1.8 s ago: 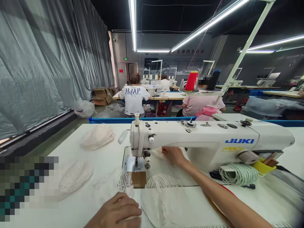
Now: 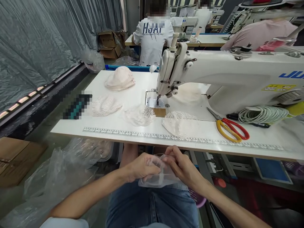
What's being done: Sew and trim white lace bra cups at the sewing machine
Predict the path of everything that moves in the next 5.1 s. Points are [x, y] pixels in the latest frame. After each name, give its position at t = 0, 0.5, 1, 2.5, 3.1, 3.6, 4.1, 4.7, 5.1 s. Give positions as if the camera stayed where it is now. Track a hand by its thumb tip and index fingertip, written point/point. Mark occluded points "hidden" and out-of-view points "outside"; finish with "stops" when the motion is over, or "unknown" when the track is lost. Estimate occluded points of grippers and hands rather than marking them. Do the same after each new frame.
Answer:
sheer mesh cup lining: [159, 173] [162, 173] [183, 124] hidden hidden hidden hidden hidden hidden
sheer mesh cup lining: hidden hidden hidden [191, 104] [228, 148] [199, 175] [161, 174] [168, 176] [225, 190]
left hand: [163, 170]/[167, 171] [160, 161]/[158, 166] [174, 119]/[174, 114] [194, 105]/[195, 101] [226, 120]/[211, 123] [186, 155]/[175, 153] [172, 166]/[173, 166] [158, 165]/[158, 170] [204, 170]/[195, 177]
right hand: [166, 156]/[166, 158] [171, 172]/[179, 178] [197, 116]/[199, 119] [206, 96]/[197, 97] [258, 155]/[256, 153] [236, 175]/[227, 174] [189, 178]/[183, 152] [181, 170]/[180, 173] [247, 173]/[241, 180]

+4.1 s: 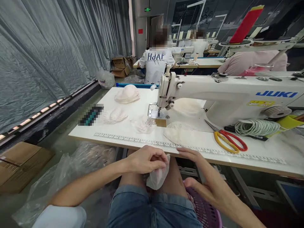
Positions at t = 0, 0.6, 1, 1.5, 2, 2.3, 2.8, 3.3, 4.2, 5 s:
sheer mesh cup lining: [158, 173] [165, 178] [217, 192] [272, 200] [242, 185] [241, 186] [252, 184] [253, 179] [213, 173] [185, 111]
sheer mesh cup lining: hidden hidden outside outside outside outside outside outside [220, 171] [187, 111]
left hand: [167, 165]/[169, 167] [157, 167]/[157, 173] [198, 173]/[191, 181] [259, 182]/[249, 190] [256, 184]/[241, 190] [261, 182]/[241, 186] [266, 171]/[247, 177] [265, 165]/[258, 173] [223, 165]/[223, 159] [171, 129]/[170, 128]
right hand: [182, 177]/[178, 154] [176, 171]/[177, 175] [235, 176]/[233, 185] [288, 168]/[283, 178] outside outside outside outside [228, 157]/[228, 159] [188, 101]/[189, 100]

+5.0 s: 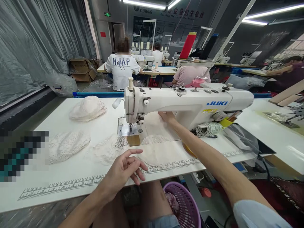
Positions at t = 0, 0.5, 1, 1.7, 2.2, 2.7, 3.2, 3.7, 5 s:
white lace bra cup piece: [109, 150] [109, 150] [109, 150] [109, 150] [109, 150] [114, 148] [130, 153] [128, 151] [126, 150]
sheer mesh cup lining: [241, 137] [241, 137] [253, 137] [155, 200] [97, 189] [111, 156] [128, 162] [126, 160] [126, 159]
right hand: [157, 111]/[157, 109] [227, 140]/[224, 142] [263, 127]/[261, 132] [162, 182]/[166, 188] unknown

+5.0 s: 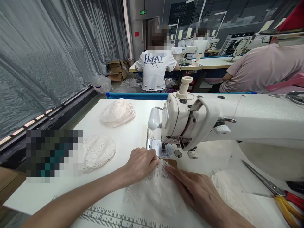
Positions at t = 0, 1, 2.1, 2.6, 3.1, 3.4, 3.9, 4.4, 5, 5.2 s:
white lace bra cup piece: [156, 184] [159, 188] [167, 171] [166, 167] [164, 165] [164, 164] [163, 163] [165, 153] [158, 142] [157, 143]
sheer mesh cup lining: [154, 193] [155, 200] [167, 180] [167, 178] [164, 173] [164, 172] [164, 170] [165, 158] [156, 144] [156, 144]
left hand: [156, 158]/[152, 164] [156, 160]/[163, 162] [175, 207]/[166, 184] [162, 172]/[161, 175] [158, 177]/[160, 182] [159, 181]/[162, 184] [160, 185]/[163, 187] [170, 192]/[167, 177] [168, 167]/[164, 159] [168, 170]/[164, 163]
right hand: [179, 177]/[166, 166] [167, 186]/[163, 175] [172, 195]/[172, 185] [176, 179]/[171, 178] [177, 188]/[171, 191] [177, 192]/[169, 194] [173, 197]/[169, 196] [173, 203]/[169, 172] [169, 176]/[167, 155] [171, 183]/[168, 164]

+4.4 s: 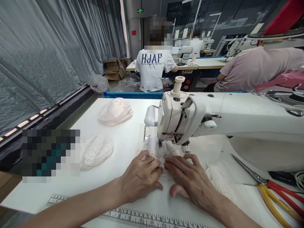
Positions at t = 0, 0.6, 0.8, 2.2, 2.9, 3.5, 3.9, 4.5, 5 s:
white lace bra cup piece: [161, 149] [154, 139] [154, 140] [144, 163] [138, 196] outside outside outside outside
sheer mesh cup lining: [161, 153] [153, 141] [152, 141] [133, 166] [133, 215] outside outside outside outside
left hand: [166, 184]/[162, 171] [164, 162]/[160, 155] [164, 165]/[160, 158] [151, 183]/[148, 180] [145, 195]/[146, 168] outside outside outside outside
right hand: [167, 194]/[165, 167] [165, 170]/[163, 151] [166, 176]/[163, 159] [169, 168]/[165, 160] [148, 192]/[155, 192] outside outside outside outside

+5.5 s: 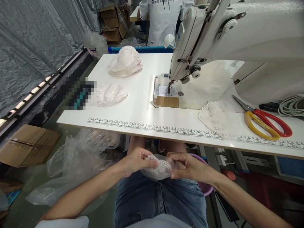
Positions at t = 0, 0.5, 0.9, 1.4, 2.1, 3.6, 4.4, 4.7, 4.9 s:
white lace bra cup piece: [158, 166] [159, 165] [159, 166] [164, 171] [160, 167] [161, 145] [161, 102] [163, 102] [165, 100]
sheer mesh cup lining: [157, 171] [159, 169] [159, 171] [164, 173] [160, 172] [159, 149] [152, 113] [154, 111] [156, 111]
left hand: [161, 165]/[158, 165] [161, 165]/[158, 165] [160, 167]/[158, 165] [160, 166]/[153, 164] [162, 167]/[159, 166] [159, 139]/[154, 134] [160, 90]/[166, 90] [162, 92]/[167, 96] [163, 96]/[162, 102]
right hand: [168, 175]/[168, 173] [165, 171]/[170, 173] [166, 168]/[167, 172] [181, 181]/[176, 177] [167, 171]/[168, 171] [180, 143]/[171, 147] [177, 98]/[169, 104] stops

